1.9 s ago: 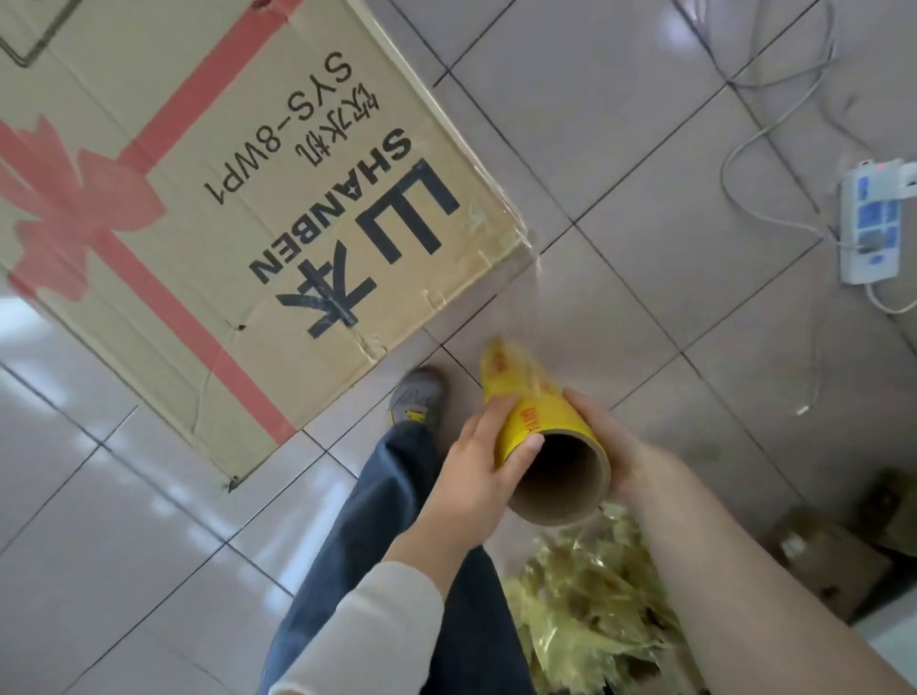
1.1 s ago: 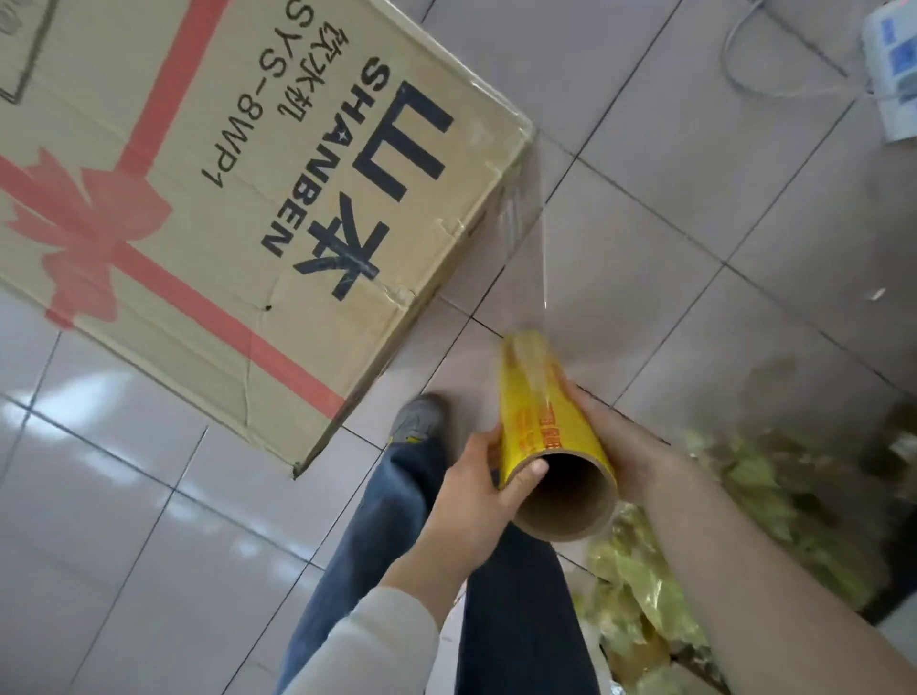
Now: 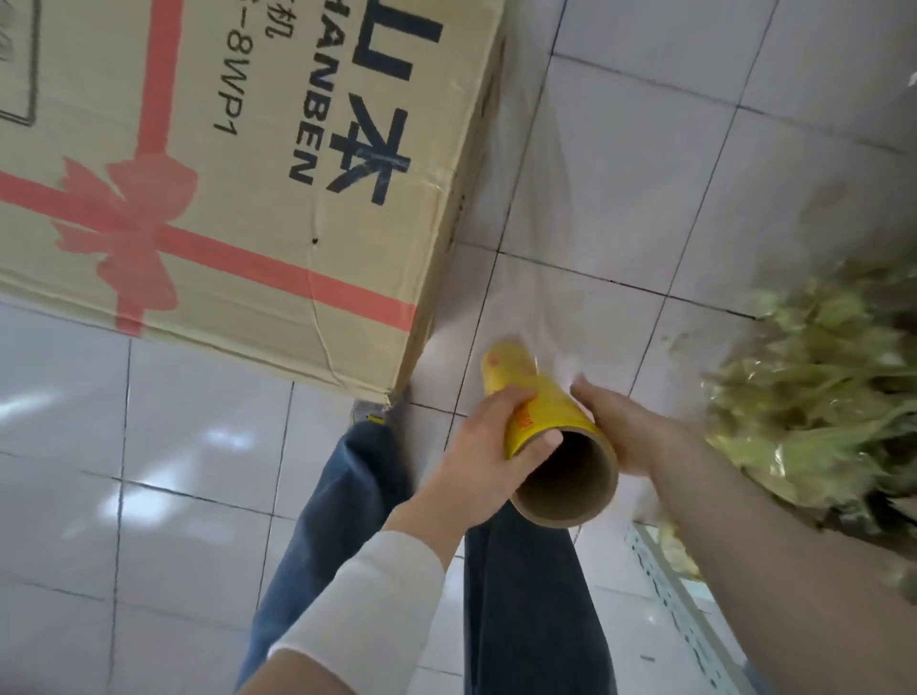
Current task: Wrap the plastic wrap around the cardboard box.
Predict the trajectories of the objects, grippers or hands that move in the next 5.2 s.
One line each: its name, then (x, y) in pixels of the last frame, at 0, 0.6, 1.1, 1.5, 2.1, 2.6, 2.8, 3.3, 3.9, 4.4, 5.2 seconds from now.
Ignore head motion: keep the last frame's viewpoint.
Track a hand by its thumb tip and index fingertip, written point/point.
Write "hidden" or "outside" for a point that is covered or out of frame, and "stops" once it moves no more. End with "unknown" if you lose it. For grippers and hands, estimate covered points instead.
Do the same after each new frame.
yellow roll of plastic wrap: (545, 433) (453, 483) (418, 509) (370, 501) (301, 519) (205, 519) (190, 504) (103, 471) (1, 434) outside outside
left hand: (558, 431)/(538, 381) (472, 502)/(470, 438) (417, 546)/(408, 471) (367, 533)/(376, 458) (301, 556)/(334, 487) (173, 564)/(217, 480) (166, 555)/(232, 489) (43, 506)/(105, 436) outside outside outside
right hand: (561, 374)/(544, 412) (472, 423)/(454, 456) (444, 462)/(423, 480) (415, 473)/(390, 487) (350, 468)/(331, 486) (272, 473)/(269, 477) (259, 462)/(229, 468) (180, 444)/(174, 445) (95, 425)/(58, 423) (47, 412)/(20, 394) outside

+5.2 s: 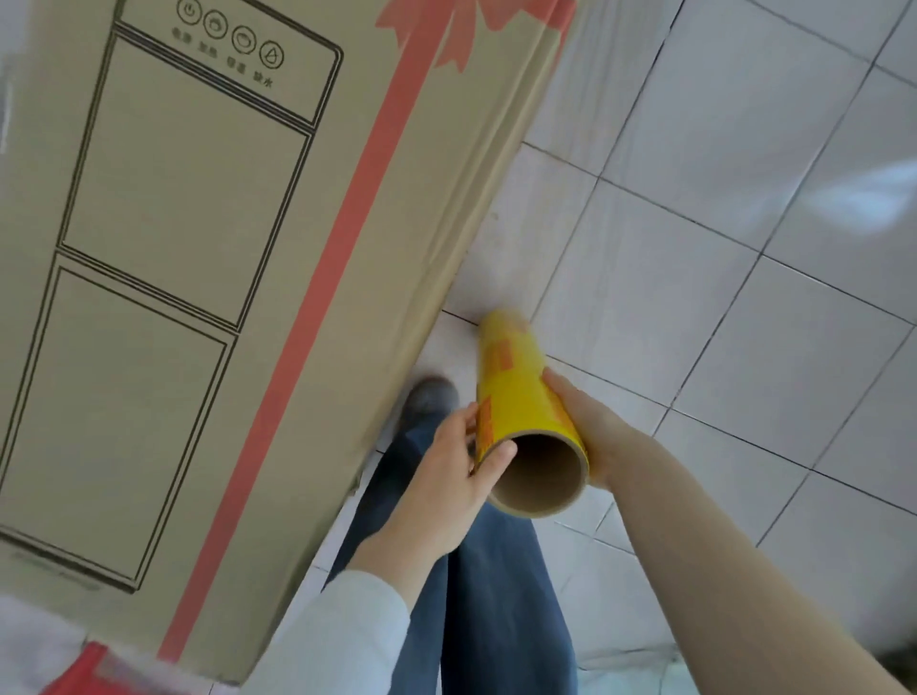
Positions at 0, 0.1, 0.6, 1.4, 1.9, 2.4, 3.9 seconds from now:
yellow roll of plastic wrap: (524, 417) (520, 432) (495, 455) (475, 543) (452, 565) (434, 614) outside
left hand: (521, 443)/(495, 398) (528, 459)/(486, 396) (484, 467)/(465, 416) (466, 593)/(442, 552) (439, 605)/(437, 532) (445, 676)/(441, 569) outside/(320, 655)
right hand: (539, 367)/(527, 396) (528, 375)/(521, 406) (522, 429)/(498, 462) (492, 496)/(506, 480) (494, 520)/(486, 533) (454, 548)/(442, 560) (345, 644)/(348, 629)

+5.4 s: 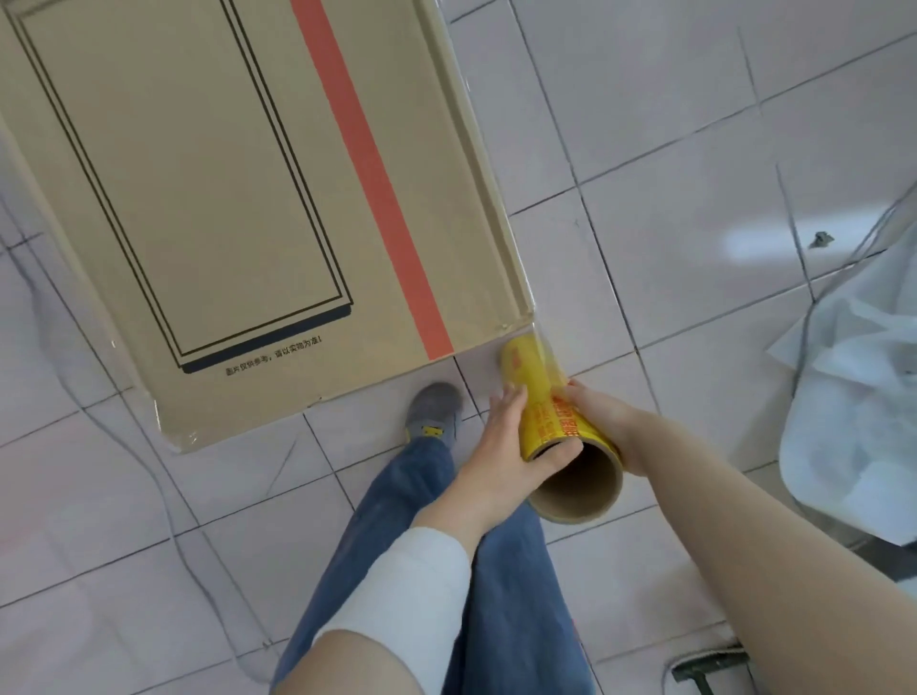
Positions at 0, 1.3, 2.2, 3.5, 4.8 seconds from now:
yellow roll of plastic wrap: (555, 428) (417, 486) (353, 526) (185, 518) (116, 461)
left hand: (577, 437)/(527, 378) (424, 493)/(433, 442) (318, 566)/(334, 502) (159, 572)/(231, 491) (86, 499)/(154, 449)
right hand: (545, 388)/(547, 386) (459, 466)/(436, 483) (396, 513)/(352, 520) (250, 490)/(236, 490) (170, 478)/(130, 458)

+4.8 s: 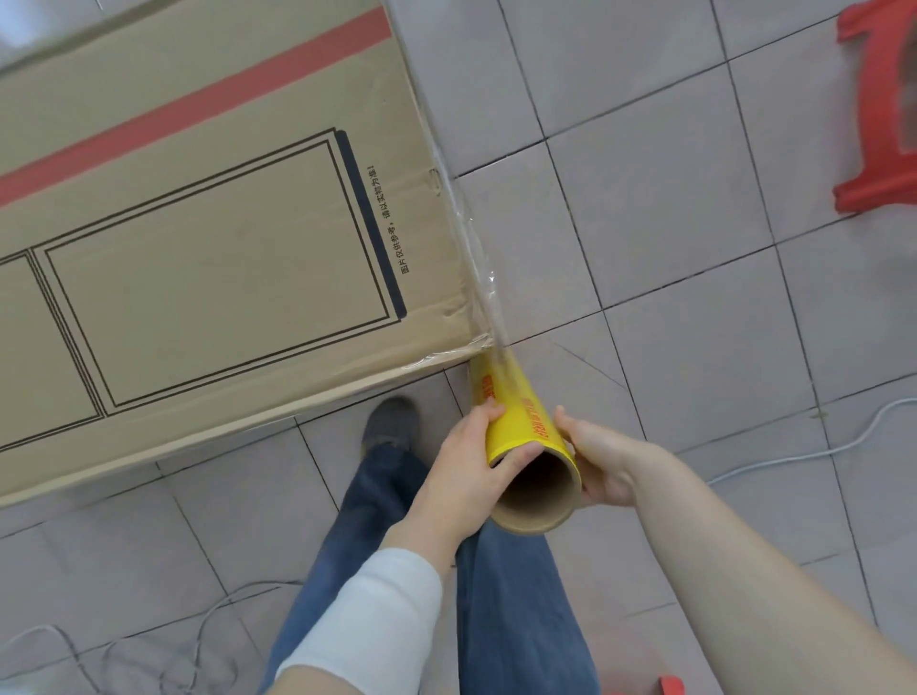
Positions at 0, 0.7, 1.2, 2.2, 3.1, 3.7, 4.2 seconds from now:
yellow roll of plastic wrap: (520, 440) (447, 497) (394, 536) (281, 563) (165, 577) (110, 570) (52, 602)
left hand: (538, 440)/(506, 395) (441, 504)/(436, 450) (405, 571)/(421, 482) (223, 602)/(264, 531) (110, 617)/(139, 555) (34, 610)/(80, 548) outside/(43, 577)
right hand: (552, 408)/(531, 450) (484, 457)/(462, 484) (431, 479)/(397, 498) (328, 524)/(291, 541) (223, 531)/(198, 547) (171, 551)/(136, 546) (143, 586)/(141, 577)

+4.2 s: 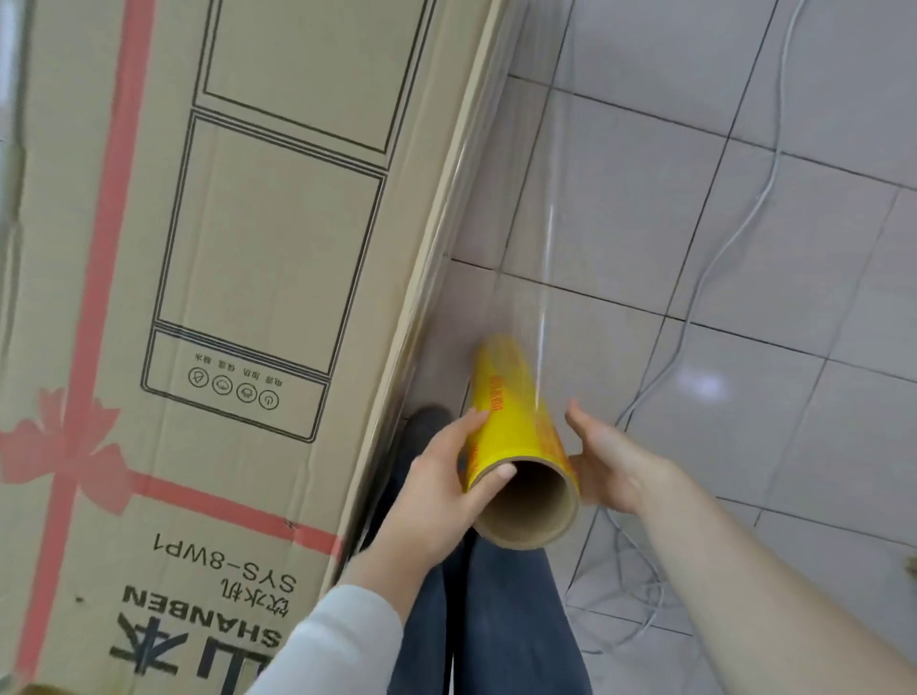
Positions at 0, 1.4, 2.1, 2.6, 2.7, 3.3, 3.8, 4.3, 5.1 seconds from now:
yellow roll of plastic wrap: (517, 446) (456, 558) (446, 622) (421, 667) (422, 672) outside outside outside outside
left hand: (523, 464)/(492, 400) (466, 598)/(446, 518) (435, 667)/(418, 597) outside/(438, 636) outside/(423, 643) outside/(402, 687) outside outside outside
right hand: (559, 395)/(544, 425) (485, 515)/(483, 526) (484, 578)/(465, 587) (436, 607)/(421, 618) (453, 619)/(439, 633) (399, 652)/(412, 631) (376, 682)/(359, 693) outside outside

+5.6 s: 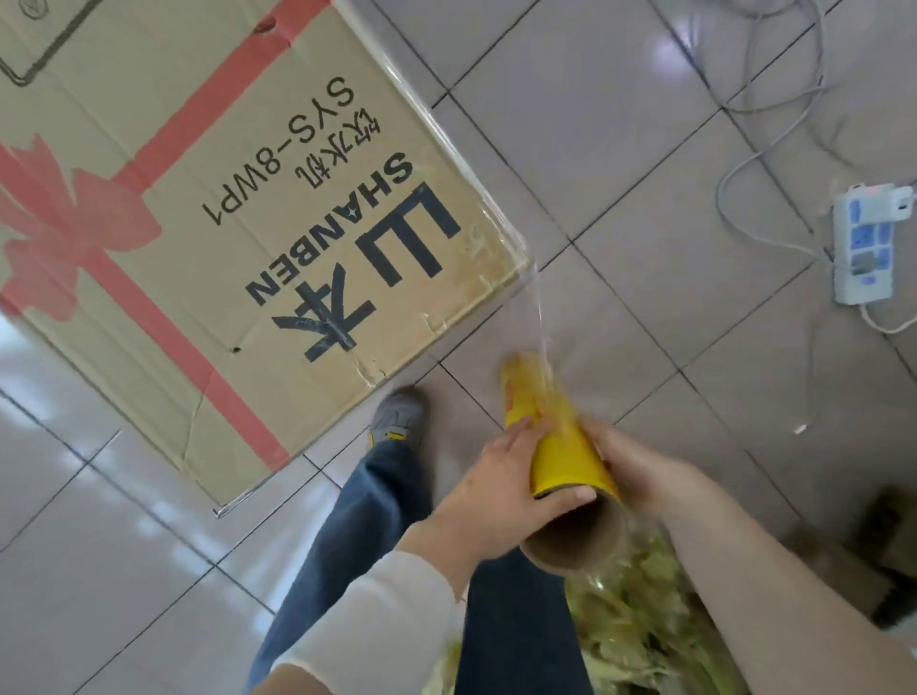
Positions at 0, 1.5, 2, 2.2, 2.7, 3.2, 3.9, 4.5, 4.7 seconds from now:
yellow roll of plastic wrap: (556, 466) (364, 563) (287, 578) (270, 555) (196, 574) (143, 544) (44, 484) outside outside
left hand: (590, 490)/(551, 409) (374, 610)/(383, 514) (277, 650)/(322, 529) (261, 607)/(302, 519) (176, 658)/(239, 568) (106, 590)/(147, 526) outside/(12, 467) outside outside
right hand: (563, 409)/(554, 435) (407, 509)/(385, 523) (324, 519)/(320, 523) (331, 533)/(298, 531) (253, 529)/(248, 525) (208, 529)/(170, 529) (115, 482)/(100, 459) (39, 419)/(31, 395) outside

